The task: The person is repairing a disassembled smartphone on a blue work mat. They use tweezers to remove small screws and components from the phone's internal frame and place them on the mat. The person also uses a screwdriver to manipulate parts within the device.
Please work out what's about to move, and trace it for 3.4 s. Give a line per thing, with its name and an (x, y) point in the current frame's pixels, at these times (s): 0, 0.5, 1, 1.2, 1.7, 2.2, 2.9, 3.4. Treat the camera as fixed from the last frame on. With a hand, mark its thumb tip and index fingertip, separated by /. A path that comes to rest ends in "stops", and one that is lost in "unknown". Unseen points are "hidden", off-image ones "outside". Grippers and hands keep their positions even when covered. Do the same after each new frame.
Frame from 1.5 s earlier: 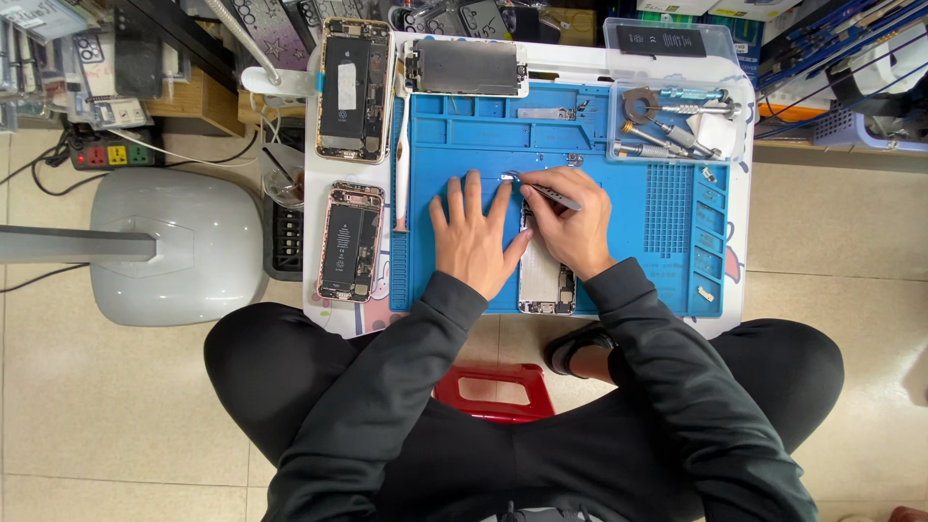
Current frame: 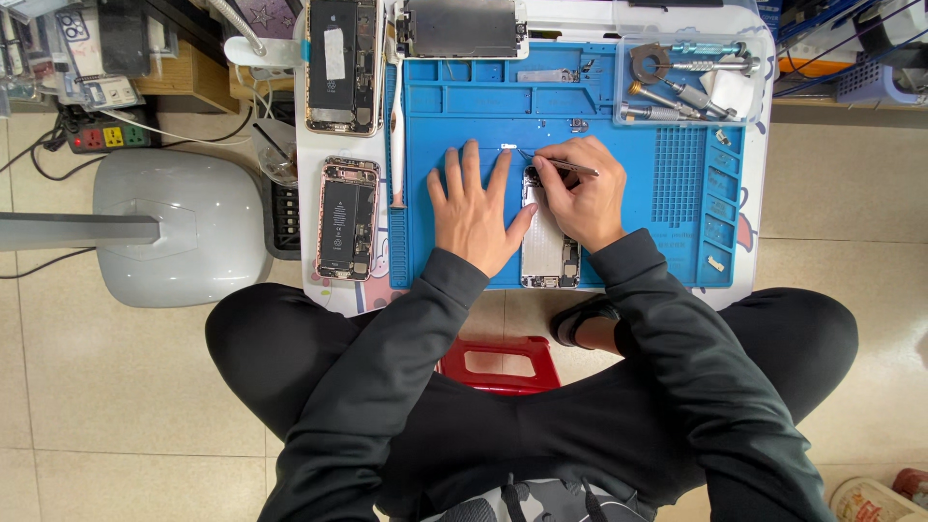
metal tweezers: (567, 165) (562, 166) (555, 162) (547, 163) stops
right hand: (538, 151)/(536, 157) (534, 154)/(531, 155) (523, 155)/(530, 151) (518, 154)/(522, 152) stops

